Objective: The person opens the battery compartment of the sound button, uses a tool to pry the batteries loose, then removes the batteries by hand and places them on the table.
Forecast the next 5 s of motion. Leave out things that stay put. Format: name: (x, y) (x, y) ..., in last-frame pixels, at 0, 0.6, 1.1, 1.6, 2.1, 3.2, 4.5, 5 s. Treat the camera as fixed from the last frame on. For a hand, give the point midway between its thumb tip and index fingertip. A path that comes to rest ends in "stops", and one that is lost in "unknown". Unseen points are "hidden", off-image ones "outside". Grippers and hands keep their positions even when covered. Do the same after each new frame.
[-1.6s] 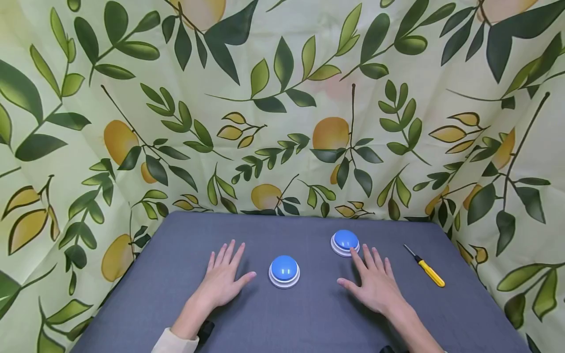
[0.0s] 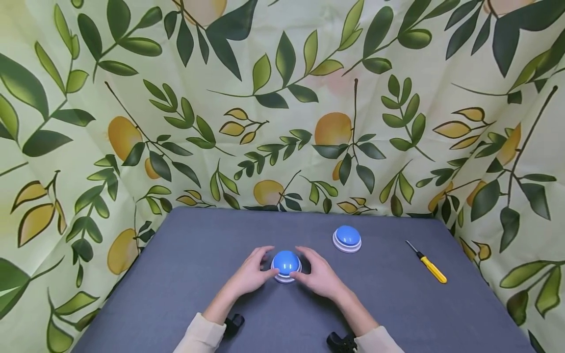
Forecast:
blue and white sound button: (286, 266) (286, 265) (287, 263) (292, 255) (297, 251) (299, 242) (304, 247) (306, 245)
left hand: (278, 262) (284, 268) (284, 264) (290, 255) (296, 250) (295, 244) (301, 247) (307, 247)
right hand: (296, 263) (294, 267) (295, 264) (300, 255) (307, 250) (310, 245) (315, 244) (317, 243)

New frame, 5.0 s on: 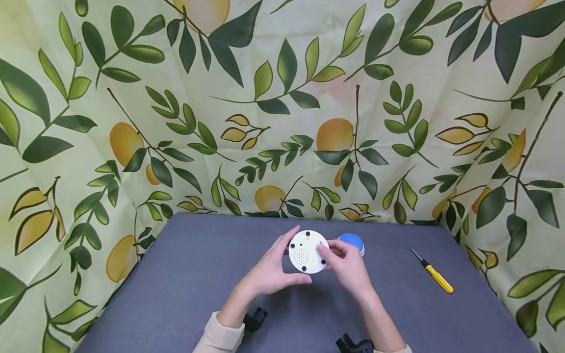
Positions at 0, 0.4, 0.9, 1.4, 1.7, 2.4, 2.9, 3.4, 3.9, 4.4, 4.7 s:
blue and white sound button: (308, 252) (306, 256) (303, 255) (304, 256) (304, 257) (304, 258) (302, 257) (299, 253) (291, 250) (286, 248) (281, 245)
white battery cover: (315, 247) (313, 251) (311, 249) (312, 251) (312, 251) (312, 252) (310, 251) (307, 245) (313, 237) (309, 228) (305, 228)
left hand: (309, 254) (310, 258) (309, 257) (311, 260) (310, 259) (311, 262) (310, 260) (306, 257) (297, 253) (291, 250) (287, 247)
right hand: (319, 250) (316, 255) (318, 251) (316, 253) (316, 253) (316, 255) (317, 254) (312, 252) (319, 241) (315, 229) (312, 229)

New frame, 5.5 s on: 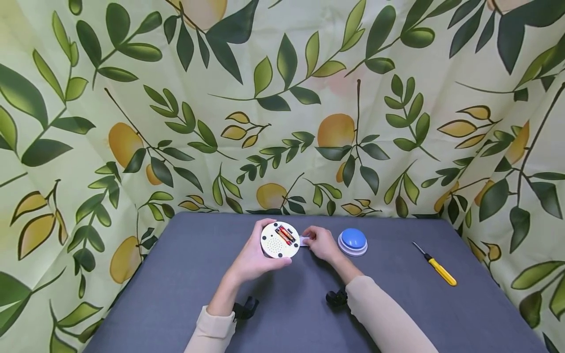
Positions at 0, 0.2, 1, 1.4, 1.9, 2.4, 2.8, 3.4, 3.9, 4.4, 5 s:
right hand: (306, 240) (305, 242) (314, 240) (331, 249) (364, 250) (399, 247) (423, 251) (446, 264) (451, 271) (451, 269) (443, 262)

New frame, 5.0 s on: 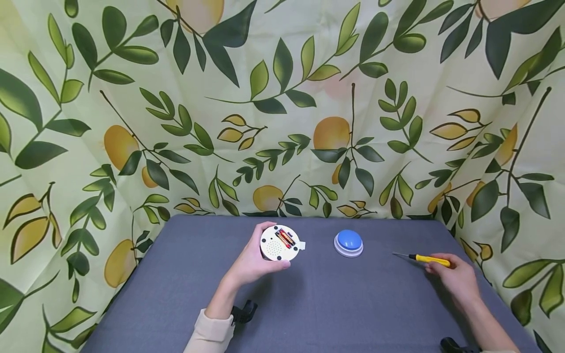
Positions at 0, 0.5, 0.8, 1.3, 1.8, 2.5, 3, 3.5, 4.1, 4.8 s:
blue and white sound button: (280, 244) (281, 245) (282, 245) (284, 247) (285, 248) (286, 248) (287, 249) (290, 252) stops
yellow-handled screwdriver: (425, 259) (402, 251) (386, 246) (369, 237) (354, 230) (342, 231) (336, 237) (338, 240) (337, 239) (334, 242)
red and black battery: (283, 239) (286, 241) (286, 241) (288, 242) (289, 243) (290, 245) (291, 245) (295, 249) stops
red and black battery: (287, 236) (289, 238) (290, 239) (291, 240) (292, 241) (294, 242) (295, 242) (298, 246) stops
left hand: (284, 246) (286, 247) (287, 247) (289, 248) (289, 249) (291, 250) (292, 251) (296, 254) stops
right hand: (437, 262) (412, 252) (397, 246) (380, 238) (365, 233) (348, 239) (344, 241) stops

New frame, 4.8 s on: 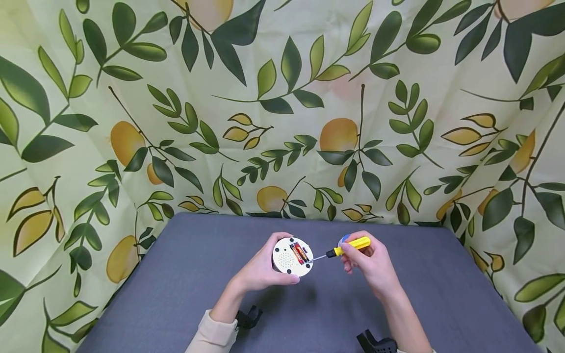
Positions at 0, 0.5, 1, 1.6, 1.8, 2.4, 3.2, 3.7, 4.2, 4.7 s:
blue and white sound button: (292, 257) (289, 253) (290, 253) (296, 258) (298, 261) (300, 264) (303, 269) (303, 269) (305, 271) (302, 266)
yellow-handled screwdriver: (341, 250) (340, 252) (342, 252) (338, 248) (334, 248) (336, 246) (336, 244) (335, 242) (335, 244) (337, 238)
red and black battery: (298, 254) (294, 249) (296, 249) (302, 256) (305, 259) (306, 262) (309, 267) (309, 268) (310, 268) (307, 264)
red and black battery: (301, 252) (297, 248) (299, 247) (306, 254) (309, 257) (311, 260) (313, 266) (315, 268) (316, 269) (313, 264)
left hand: (298, 259) (293, 255) (295, 255) (301, 260) (304, 262) (306, 265) stops
right hand: (348, 248) (347, 252) (350, 249) (348, 245) (345, 243) (343, 243) (342, 239) (341, 238) (340, 239) (348, 233)

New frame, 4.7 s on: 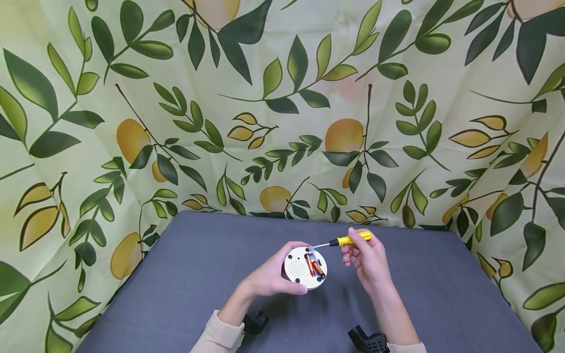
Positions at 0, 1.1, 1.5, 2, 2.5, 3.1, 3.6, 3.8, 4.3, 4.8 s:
yellow-handled screwdriver: (343, 240) (374, 256) (409, 260) (432, 266) (433, 272) (431, 278) stops
right hand: (352, 235) (392, 257) (420, 264) (441, 268) (443, 276) (436, 264) (410, 250) (398, 247) (369, 251) (334, 264)

